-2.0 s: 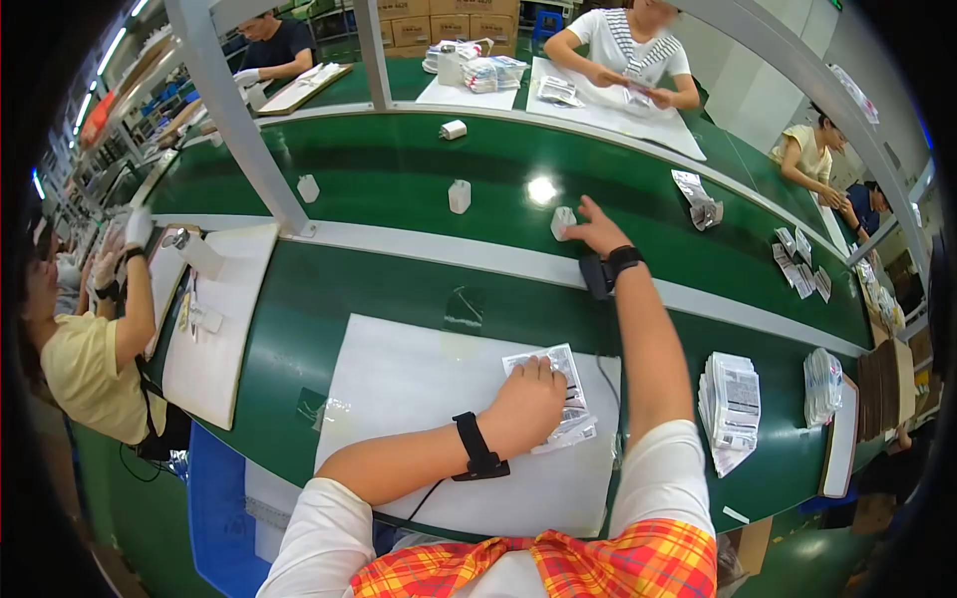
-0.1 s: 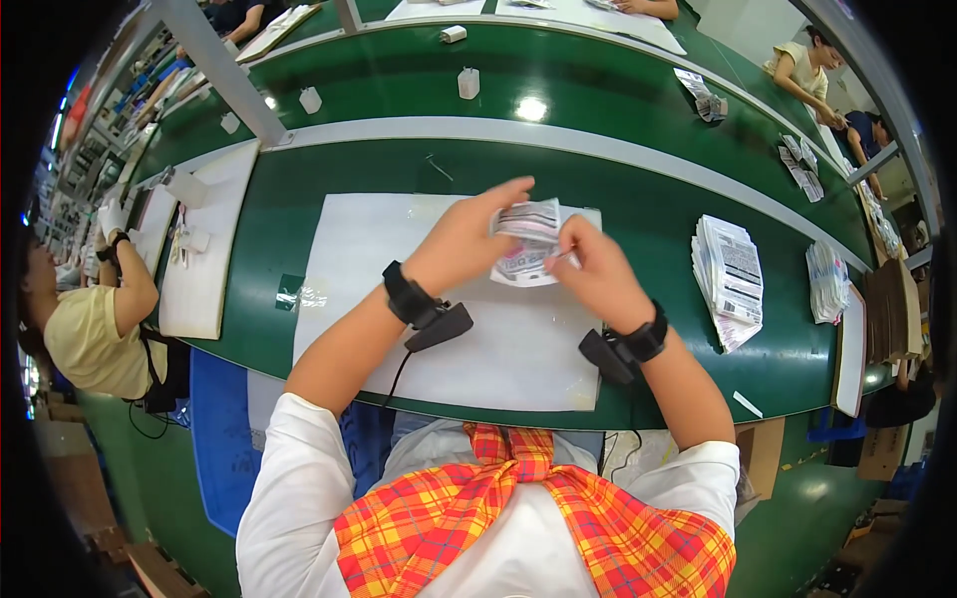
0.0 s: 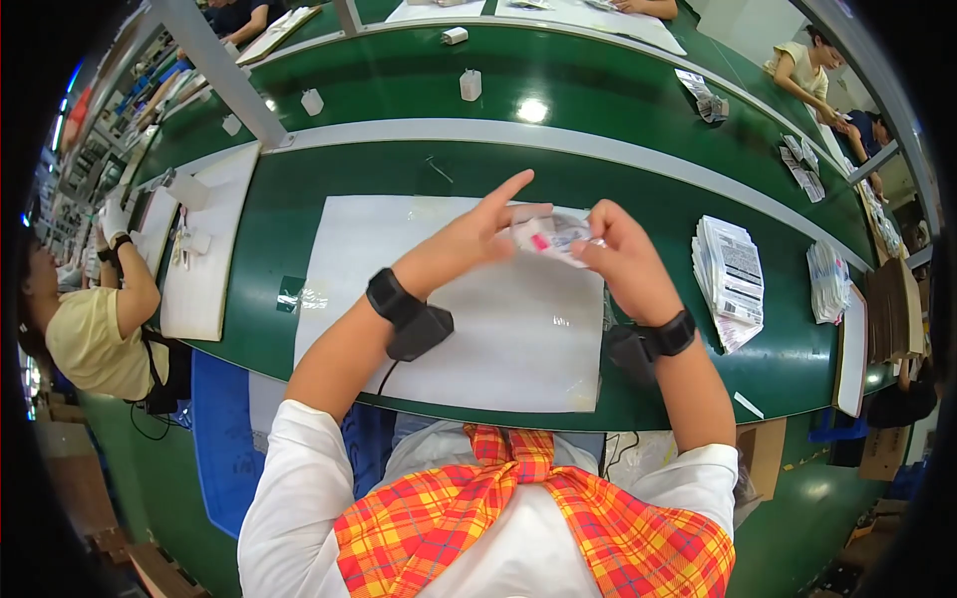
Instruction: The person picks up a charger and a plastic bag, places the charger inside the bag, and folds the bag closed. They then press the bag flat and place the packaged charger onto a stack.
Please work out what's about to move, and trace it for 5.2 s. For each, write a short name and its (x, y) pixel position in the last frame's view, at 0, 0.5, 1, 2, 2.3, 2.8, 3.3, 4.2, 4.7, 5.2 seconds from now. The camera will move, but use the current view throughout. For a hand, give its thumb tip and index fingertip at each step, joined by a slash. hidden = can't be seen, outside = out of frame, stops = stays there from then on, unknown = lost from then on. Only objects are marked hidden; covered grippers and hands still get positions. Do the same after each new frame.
white USB charger: (471, 85) (471, 85) (471, 85) (471, 85) (471, 85) (471, 85) (471, 85) (471, 85) (471, 85) (592, 151)
printed plastic bag: (550, 236) (548, 228) (564, 246) (553, 270) (552, 274) (556, 269) (608, 197) (692, 101) stops
thin white adhesive backing strip: hidden hidden hidden (547, 321) (760, 428) hidden hidden hidden hidden hidden
left hand: (522, 247)/(539, 202) (533, 222)/(539, 224) (517, 247)/(532, 240) (525, 300)/(541, 283) (519, 313)/(533, 289) (518, 306)/(528, 286) (503, 286)/(519, 265) (528, 250)/(537, 219) (502, 290)/(527, 247) (504, 280)/(532, 239)
right hand: (569, 250)/(586, 242) (565, 241)/(558, 235) (593, 256)/(575, 250) (573, 340)/(572, 336) (763, 439)/(767, 430) (590, 286)/(605, 241) (632, 210)/(632, 159) (514, 285)/(504, 273) (576, 167)/(569, 142) (588, 135)/(597, 117)

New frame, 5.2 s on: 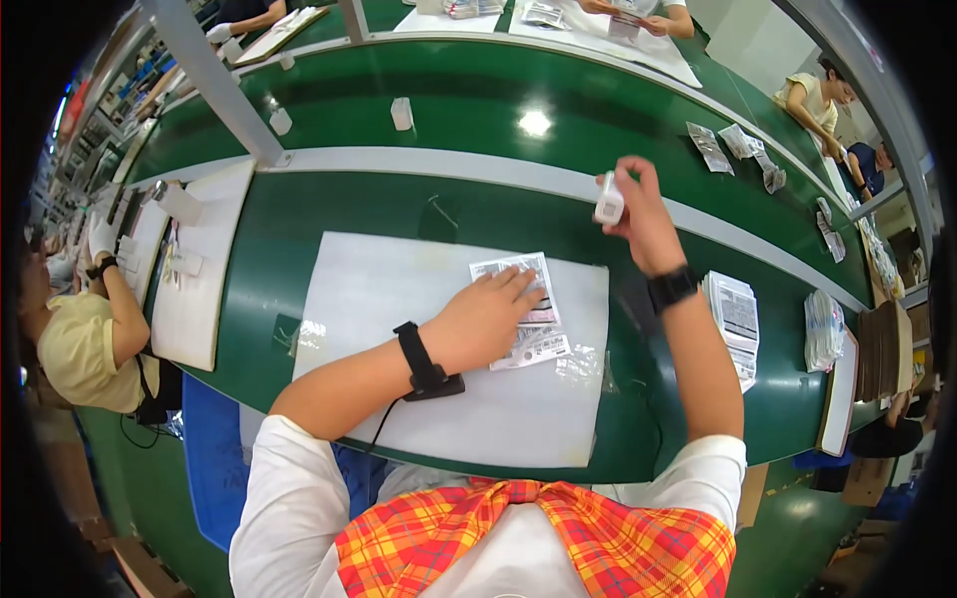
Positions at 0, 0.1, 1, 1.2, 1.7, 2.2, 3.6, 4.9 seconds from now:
white USB charger: (609, 200) (601, 233) (544, 287) (529, 301) (538, 311) hidden hidden hidden
printed plastic bag: (523, 309) (523, 306) (519, 293) (539, 295) (541, 259) (539, 305) (549, 306) (676, 141)
left hand: (508, 329)/(539, 288) (513, 326)/(540, 285) (513, 313)/(531, 261) (521, 303)/(524, 245) (529, 258)/(535, 261) (500, 323)/(516, 313) (530, 338)/(542, 320) (517, 329)/(519, 309)
right hand: (606, 183)/(614, 159) (590, 236)/(599, 201) (539, 331)/(551, 310) (547, 314)/(563, 291) (569, 274)/(558, 275) (569, 342)/(558, 329) (673, 403)/(689, 370) (728, 339)/(728, 326)

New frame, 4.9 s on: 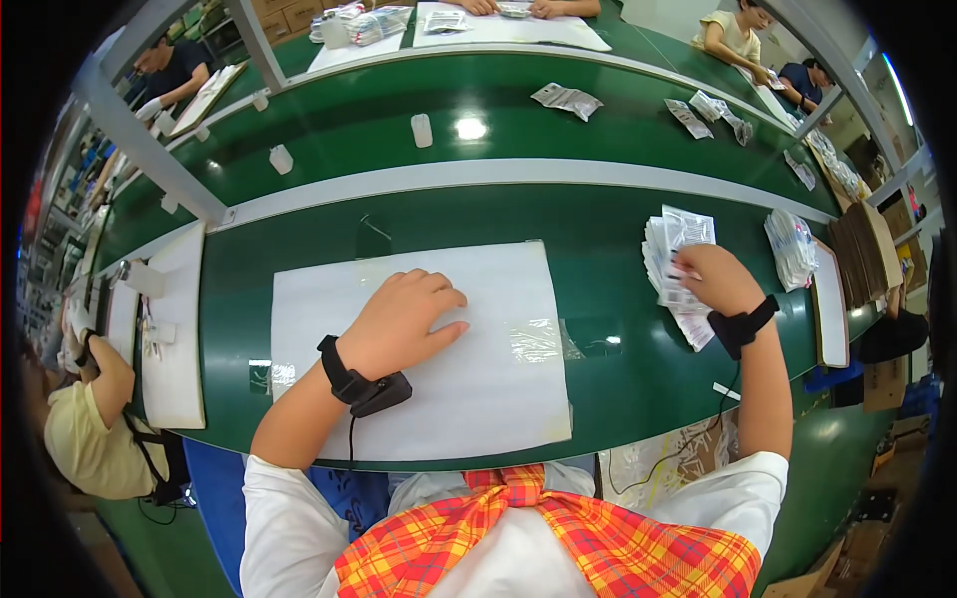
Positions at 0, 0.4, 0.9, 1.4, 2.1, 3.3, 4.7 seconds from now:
white USB charger: (422, 130) (422, 130) (422, 130) (469, 192) hidden (458, 304) hidden
printed plastic bag: (689, 247) (461, 289) (473, 300) (472, 295) (459, 275) (478, 252) (484, 292)
left hand: (457, 321)/(456, 303) (453, 294)/(456, 264) (463, 324)/(470, 288) (460, 311)/(466, 278) (450, 306)/(458, 259) (449, 262)/(458, 262) (445, 335)/(464, 311)
right hand: (681, 280)/(678, 266) (470, 330)/(451, 319) (441, 164)/(447, 131) (479, 194)/(475, 167) (483, 311)/(487, 282) (475, 271)/(472, 260) (655, 372)/(658, 366)

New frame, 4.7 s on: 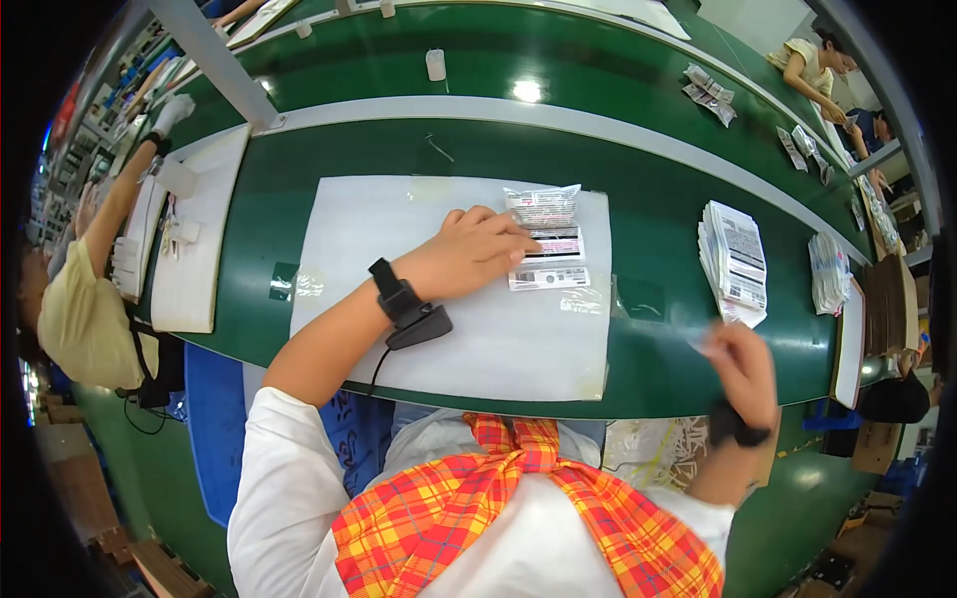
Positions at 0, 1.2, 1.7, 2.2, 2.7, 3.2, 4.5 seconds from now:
white USB charger: (435, 64) (435, 64) (435, 64) (435, 64) (496, 69) (567, 187) (530, 225)
printed plastic bag: (546, 238) (722, 101) stops
printed plastic bag: hidden hidden (601, 228) (536, 238) (531, 234) (534, 228) (533, 195)
small bunch of printed plastic bags: hidden hidden (582, 171) (496, 182) (489, 189) stops
left hand: (504, 268)/(529, 248) (520, 255)/(520, 244) (554, 219)/(558, 194) (528, 277)/(543, 223) (541, 268)/(560, 225) (535, 249)/(550, 218) (515, 180)/(521, 190)
right hand: (704, 356)/(708, 351) (712, 204)/(719, 161) (611, 247)/(606, 235) (580, 373)/(556, 323) (498, 58)/(522, 52) (560, 231)/(573, 183) (566, 198)/(565, 201)

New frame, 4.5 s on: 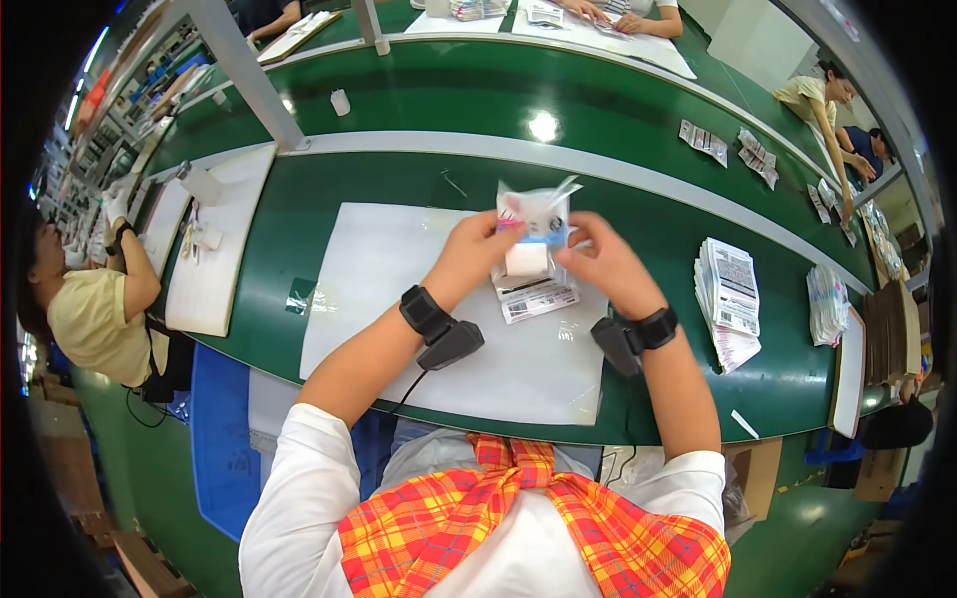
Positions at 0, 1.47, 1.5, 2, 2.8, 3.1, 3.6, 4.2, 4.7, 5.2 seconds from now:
white USB charger: (339, 102) (339, 102) (339, 102) (339, 102) (339, 102) (339, 102) (339, 102) (339, 102) (444, 97) (511, 176)
printed plastic bag: (532, 232) (555, 257) (555, 257) (542, 267) (547, 276) (581, 247) (635, 103) stops
printed plastic bag: (538, 299) (538, 299) (538, 299) (538, 299) (538, 299) (519, 251) (527, 262) (546, 269) (533, 262) (521, 254)
left hand: (516, 218)/(522, 226) (523, 295)/(542, 277) (523, 293)/(542, 275) (508, 295)/(528, 269) (505, 294)/(507, 272) (493, 261)/(499, 249) (503, 243)/(524, 220) (545, 302)/(552, 263) (561, 303)/(568, 270) (528, 285)/(536, 274)
right hand: (562, 235)/(562, 237) (551, 307)/(542, 300) (550, 307)/(542, 300) (685, 366)/(688, 364) (573, 274)/(573, 211) (587, 226)/(571, 177) (522, 283)/(518, 264) (577, 372)/(537, 332) (434, 98)/(456, 82) (548, 207)/(539, 173)

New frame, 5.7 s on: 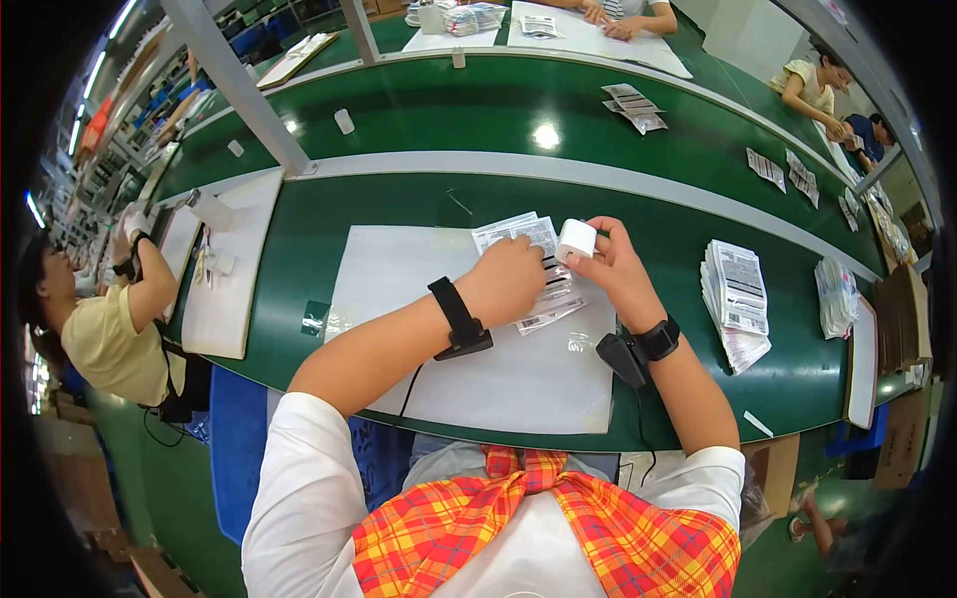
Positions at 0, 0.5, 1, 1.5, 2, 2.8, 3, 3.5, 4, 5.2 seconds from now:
white USB charger: (576, 241) (571, 250) (585, 250) (586, 270) (560, 277) (538, 271) (542, 267) hidden hidden hidden
printed plastic bag: (531, 271) (532, 273) (525, 266) (533, 268) (532, 264) (554, 238) (561, 230) (551, 263) (547, 269) (550, 271)
left hand: (530, 289)/(533, 283) (530, 291)/(530, 283) (538, 291)/(535, 286) (550, 279)/(553, 260) (558, 282)/(562, 240) (541, 231)/(546, 229) (536, 220)/(547, 225) (525, 298)/(545, 282) (524, 302)/(547, 280) (527, 302)/(534, 287)
right hand: (571, 256)/(585, 224) (560, 264)/(582, 236) (574, 268)/(595, 236) (577, 286)/(593, 253) (565, 291)/(578, 260) (588, 244)/(582, 245) (584, 239)/(573, 248) (558, 315)/(545, 306) (546, 314)/(548, 312) (670, 303)/(685, 265)

